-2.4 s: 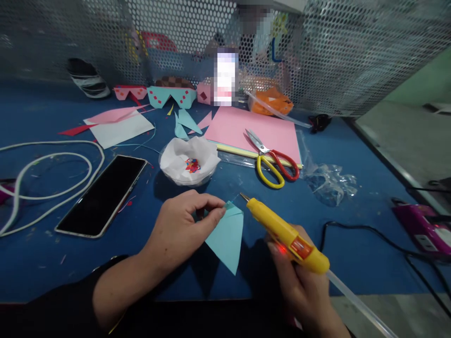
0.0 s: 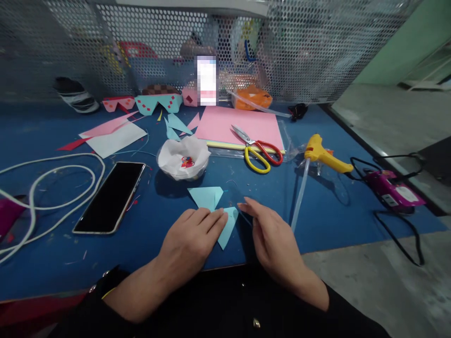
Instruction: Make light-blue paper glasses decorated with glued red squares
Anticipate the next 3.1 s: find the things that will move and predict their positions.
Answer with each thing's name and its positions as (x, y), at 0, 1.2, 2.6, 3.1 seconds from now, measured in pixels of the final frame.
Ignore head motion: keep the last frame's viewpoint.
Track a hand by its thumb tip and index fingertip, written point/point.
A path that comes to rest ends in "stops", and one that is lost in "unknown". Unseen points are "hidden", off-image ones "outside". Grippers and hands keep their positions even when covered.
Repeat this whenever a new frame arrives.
right hand: (256, 224)/(240, 199) (254, 226)/(243, 201) (250, 229)/(237, 204) (251, 229)/(235, 208)

